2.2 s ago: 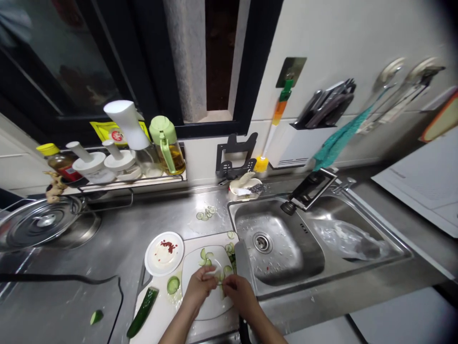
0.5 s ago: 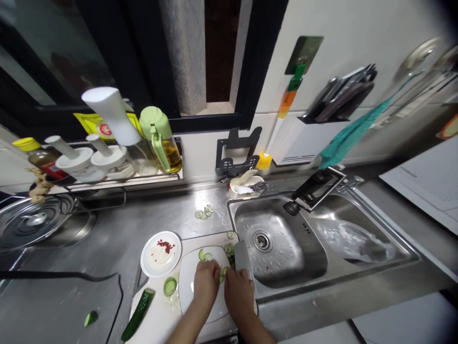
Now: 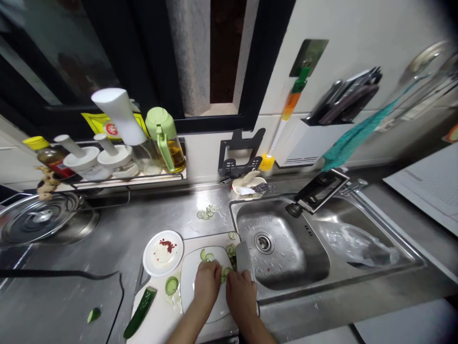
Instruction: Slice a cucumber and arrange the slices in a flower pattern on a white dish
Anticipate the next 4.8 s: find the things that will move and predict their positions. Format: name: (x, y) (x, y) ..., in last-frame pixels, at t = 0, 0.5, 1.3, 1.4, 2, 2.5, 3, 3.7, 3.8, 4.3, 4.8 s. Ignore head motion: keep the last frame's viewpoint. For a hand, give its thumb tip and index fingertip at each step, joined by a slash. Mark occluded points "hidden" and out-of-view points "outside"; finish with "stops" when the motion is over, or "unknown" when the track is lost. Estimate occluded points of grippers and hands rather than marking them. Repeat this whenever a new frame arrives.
thin cucumber slice: hidden hidden hidden (166, 288) (194, 291) (201, 291) (207, 306) (207, 309) (207, 310) (207, 307) (205, 307)
left hand: (217, 268)/(220, 273) (171, 282)/(174, 276) (164, 285)/(167, 289) (166, 286)/(168, 290) (197, 285)/(193, 293) (204, 282)/(202, 277) (202, 293)/(205, 296) (201, 293)/(206, 292) (201, 293)/(206, 295) (202, 292)/(206, 296) (190, 288)/(196, 286)
right hand: (232, 279)/(228, 281) (231, 287)/(226, 291) (220, 296)/(216, 300) (217, 296)/(213, 301) (203, 285)/(201, 288) (211, 291)/(208, 296) (220, 302)/(215, 303) (218, 302)/(214, 306) (217, 303)/(212, 308) (216, 317)/(213, 321) (217, 314)/(211, 314)

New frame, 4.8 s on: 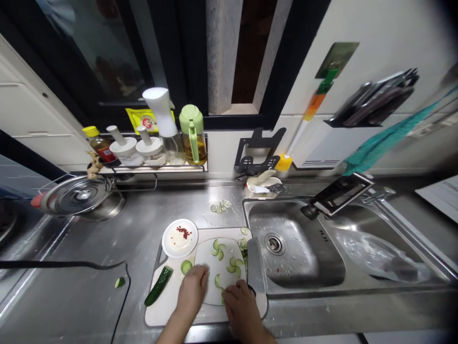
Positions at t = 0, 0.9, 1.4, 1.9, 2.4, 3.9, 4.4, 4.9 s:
thin cucumber slice: hidden (186, 266) (195, 273) (201, 272) stops
left hand: (204, 272)/(209, 272) (184, 270)/(186, 264) (198, 272)/(196, 274) (200, 262)/(200, 270) (203, 268)/(201, 265) (195, 271)/(197, 267) (184, 268)/(187, 263) (183, 267)/(183, 265)
right hand: (228, 299)/(222, 299) (225, 298)/(220, 298) (205, 273)/(199, 264) (206, 270)/(206, 273) (211, 268)/(210, 273) (212, 271)/(209, 272) (213, 271)/(210, 271) (213, 279)/(210, 282)

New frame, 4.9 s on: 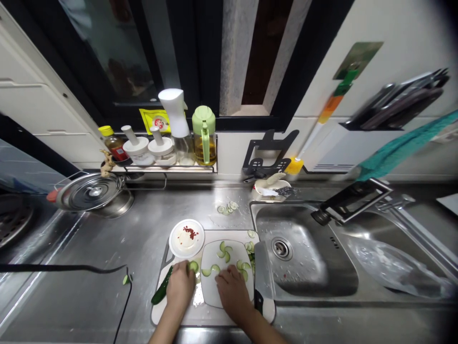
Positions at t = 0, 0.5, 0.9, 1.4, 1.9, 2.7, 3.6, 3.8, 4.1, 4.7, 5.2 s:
thin cucumber slice: (192, 267) (196, 273) (207, 284) (214, 291) (213, 276) (213, 271) (211, 270) stops
left hand: (189, 268)/(190, 266) (192, 272)/(193, 275) (209, 283)/(204, 289) (214, 284)/(210, 289) (211, 271)/(207, 272) (206, 263)/(209, 266) (206, 263)/(209, 264) (206, 263)/(209, 264) (193, 247)/(195, 250) (188, 239)/(191, 239) (187, 240)/(190, 241)
right hand: (219, 282)/(217, 285) (216, 281)/(209, 276) (211, 284)/(210, 286) (217, 292)/(215, 296) (220, 285)/(218, 279) (220, 276)/(217, 267) (219, 273)/(213, 276) (219, 272)/(213, 277) (220, 278)/(215, 283) (226, 286)/(222, 291) (225, 287)/(221, 292)

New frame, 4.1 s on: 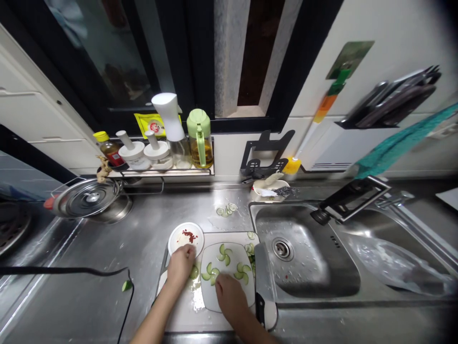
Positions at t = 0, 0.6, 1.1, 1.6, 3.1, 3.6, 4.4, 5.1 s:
small red chili piece: hidden hidden hidden (188, 249) (212, 277) (212, 277) hidden hidden
left hand: (192, 250)/(194, 253) (187, 243)/(190, 242) (186, 243)/(190, 245) (185, 249)/(189, 248) (209, 276)/(211, 279) (209, 277)/(212, 276) (185, 254)/(185, 253) (201, 250)/(202, 252)
right hand: (220, 282)/(215, 287) (226, 290)/(223, 295) (225, 291)/(222, 296) (223, 292)/(219, 296) (221, 287)/(211, 280) (219, 286)/(211, 280) (224, 289)/(216, 287) (230, 283)/(222, 280)

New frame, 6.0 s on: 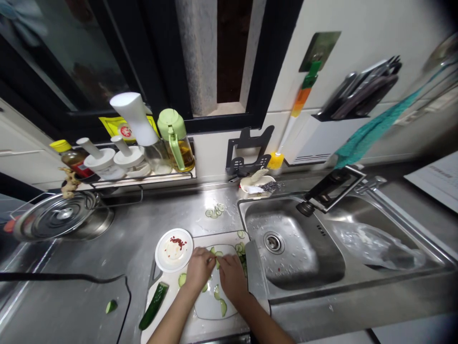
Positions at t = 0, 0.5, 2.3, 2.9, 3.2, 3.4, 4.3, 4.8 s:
small red chili piece: hidden hidden (179, 244) (206, 262) (231, 276) (234, 276) (233, 277) hidden
left hand: (212, 257)/(215, 260) (212, 257)/(215, 257) (176, 243)/(179, 248) (202, 263)/(206, 263) (228, 276)/(231, 281) (231, 276)/(234, 281) (227, 277)/(231, 282) (216, 273)/(219, 278)
right hand: (224, 267)/(216, 261) (224, 265)/(216, 260) (225, 275)/(217, 271) (244, 279)/(236, 273) (247, 288)/(238, 284) (245, 290)/(236, 285) (243, 284)/(233, 276) (244, 285)/(235, 277)

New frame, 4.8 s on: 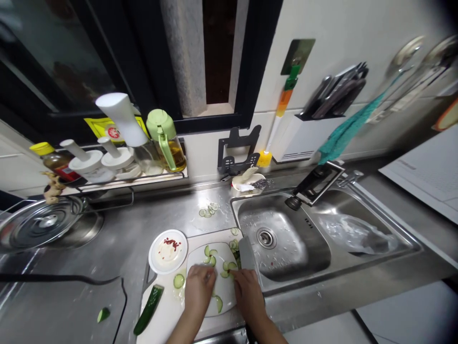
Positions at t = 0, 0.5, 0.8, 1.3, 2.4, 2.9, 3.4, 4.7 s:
thin cucumber slice: hidden hidden hidden hidden hidden (179, 280) (181, 283) (210, 290)
left hand: (211, 270)/(214, 275) (171, 255)/(174, 255) (172, 253)/(175, 253) (189, 269)/(190, 272) (169, 272)/(172, 269) (175, 284)/(175, 280) (177, 286)/(177, 289) (209, 288)/(206, 284)
right hand: (239, 279)/(229, 273) (230, 284)/(221, 281) (227, 288)/(218, 286) (231, 291)/(221, 289) (231, 294)/(222, 292) (227, 299)/(218, 296) (224, 300)/(216, 298) (217, 290)/(214, 295)

